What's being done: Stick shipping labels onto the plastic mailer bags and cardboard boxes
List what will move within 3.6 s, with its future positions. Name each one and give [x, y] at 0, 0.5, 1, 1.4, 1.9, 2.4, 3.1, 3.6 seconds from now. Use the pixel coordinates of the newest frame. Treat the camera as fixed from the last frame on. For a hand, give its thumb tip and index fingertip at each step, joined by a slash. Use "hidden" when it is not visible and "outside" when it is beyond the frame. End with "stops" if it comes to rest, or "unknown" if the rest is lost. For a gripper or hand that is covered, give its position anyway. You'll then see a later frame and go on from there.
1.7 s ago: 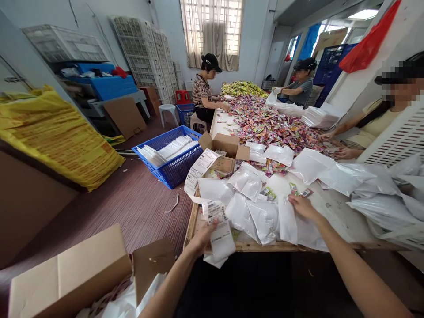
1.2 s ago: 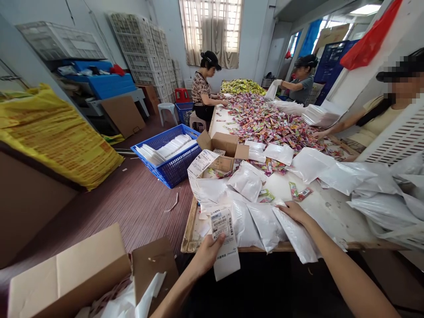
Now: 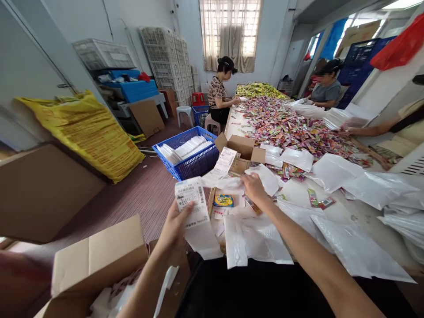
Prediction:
strip of shipping labels: [192, 205] [208, 197] [192, 190] [192, 199] [227, 206] [193, 205] [207, 207] [223, 209]
white plastic mailer bag: [301, 221] [301, 221] [301, 221] [301, 221] [301, 221] [301, 221] [297, 203] [254, 211]
white plastic mailer bag: [229, 183] [232, 204] [232, 204] [237, 202] [243, 185] stops
printed shipping label: hidden hidden [226, 215] [227, 202] [230, 197] [233, 190] stops
printed shipping label: hidden hidden hidden hidden hidden [255, 215] [246, 230] [246, 230]
left hand: [195, 201]/[193, 196] [213, 204]/[213, 199] [196, 188]/[201, 187] [195, 192]/[201, 194] [224, 214]/[230, 217] [190, 197]/[196, 194] [210, 201]/[211, 199] [226, 220]/[227, 207]
right hand: [246, 184]/[238, 181] [234, 194]/[232, 182] [253, 213]/[249, 217] [225, 206]/[226, 192] [230, 219]/[225, 209] [260, 206]/[260, 210] [308, 223]/[308, 209] [264, 229]/[278, 213]

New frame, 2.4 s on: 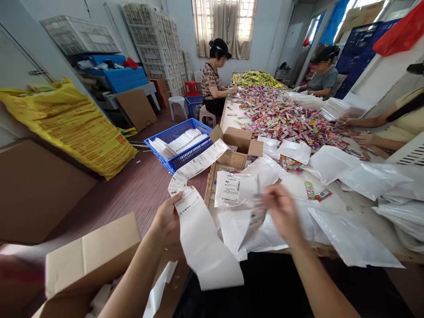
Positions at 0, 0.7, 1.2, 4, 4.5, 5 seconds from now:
strip of shipping labels: [187, 205] [202, 208] [220, 210] [213, 204] [228, 221] [207, 197]
white plastic mailer bag: [308, 221] [294, 198] [252, 209] hidden hidden hidden
white plastic mailer bag: [265, 171] [265, 171] [265, 171] [265, 171] [263, 168] [245, 221]
printed shipping label: [255, 221] [245, 239] [245, 239] hidden hidden hidden
left hand: [184, 196]/[191, 192] [205, 201]/[206, 198] [223, 221]/[223, 206] [213, 195]/[222, 195] [232, 220]/[233, 223] [208, 190]/[215, 190]
right hand: [259, 205]/[258, 210] [306, 218]/[305, 204] [263, 228]/[276, 211] unknown

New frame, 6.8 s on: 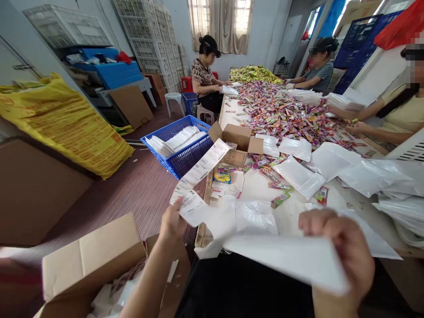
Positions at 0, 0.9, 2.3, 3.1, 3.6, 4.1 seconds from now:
strip of shipping labels: [190, 205] [215, 212] [203, 201] [213, 209] [203, 204] [226, 208]
white plastic mailer bag: [372, 237] [348, 224] [299, 228] stops
white plastic mailer bag: [299, 176] [299, 176] [299, 176] [270, 199] [250, 215] [262, 212]
printed shipping label: [288, 258] [237, 210] stops
printed shipping label: hidden hidden [294, 222] [271, 217] stops
left hand: [186, 199]/[195, 192] [218, 210]/[218, 200] [209, 204]/[213, 199] [215, 209]/[221, 210] [205, 205]/[206, 197] [232, 230]/[238, 228]
right hand: [289, 222]/[282, 225] [339, 225]/[341, 222] [308, 203]/[302, 203] unknown

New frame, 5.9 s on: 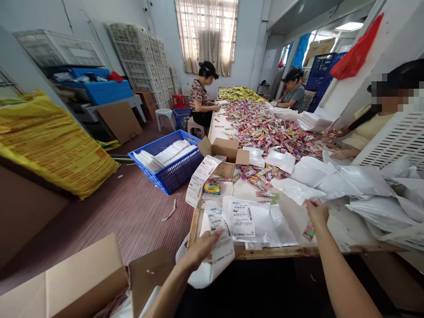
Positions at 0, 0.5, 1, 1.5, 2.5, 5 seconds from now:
strip of shipping labels: [196, 233] [201, 235] [178, 216] [214, 227] [196, 219] [199, 220]
white plastic mailer bag: [283, 203] [274, 215] [265, 227] [264, 222] [258, 224] hidden

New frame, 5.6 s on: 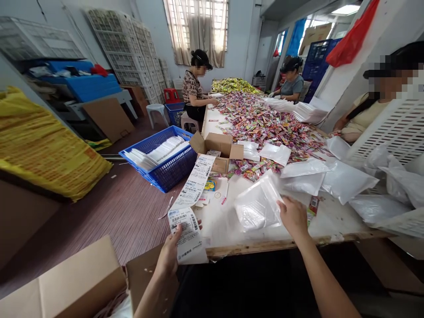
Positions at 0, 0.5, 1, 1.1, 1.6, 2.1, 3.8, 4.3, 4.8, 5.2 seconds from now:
strip of shipping labels: [185, 232] [172, 233] [183, 223] [185, 222] [221, 228] [173, 213] [196, 225] [196, 226] [178, 221] [209, 228]
white plastic mailer bag: [258, 205] [230, 228] [220, 220] [220, 220] [220, 220] [220, 220] [220, 220] [220, 220] [220, 220] hidden
white plastic mailer bag: hidden [275, 196] [291, 183] [301, 184] [245, 222] [245, 222] [262, 220] [269, 223] stops
white plastic mailer bag: [305, 168] [305, 168] [305, 168] [305, 168] [305, 168] [305, 168] [305, 168] [285, 183] [259, 203] [231, 224]
printed shipping label: hidden hidden hidden hidden [227, 244] [241, 265] [212, 221] [212, 221] [212, 221] hidden
left hand: [186, 224]/[195, 219] [169, 227]/[174, 218] [183, 222]/[180, 203] [184, 219]/[182, 202] [215, 272]/[222, 281] [168, 214]/[180, 204] [193, 220]/[202, 217] [194, 221]/[201, 217] [177, 220]/[180, 209] [207, 246]/[208, 230]
right hand: [279, 201]/[275, 201] [213, 217]/[201, 221] [291, 193]/[293, 191] [289, 196]/[287, 195] [233, 262]/[240, 226] [272, 240]/[266, 246] [255, 214]/[258, 203] unknown

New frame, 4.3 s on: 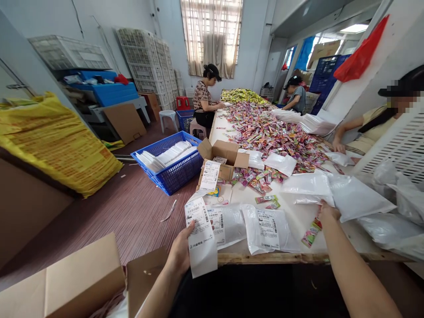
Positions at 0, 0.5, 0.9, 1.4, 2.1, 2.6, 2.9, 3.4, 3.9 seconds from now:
strip of shipping labels: [200, 228] [184, 221] [213, 231] [202, 235] [187, 228] [202, 233] [208, 231] [217, 227] [189, 214]
white plastic mailer bag: [281, 197] [256, 214] [235, 228] [235, 228] [231, 230] [236, 227] stops
white plastic mailer bag: [306, 196] [306, 196] [306, 196] [306, 196] [306, 196] [299, 197] [268, 235] [269, 226] [269, 226]
printed shipping label: hidden hidden hidden hidden [215, 228] [224, 226] stops
printed shipping label: hidden hidden hidden hidden hidden hidden hidden [220, 233] [247, 245]
left hand: [198, 223]/[206, 220] [184, 220]/[187, 210] [211, 247]/[212, 232] [197, 225]/[205, 221] [185, 225]/[191, 223] [206, 232]/[210, 234] [212, 231]/[214, 233] [214, 257]/[219, 254] [197, 222]/[201, 219]

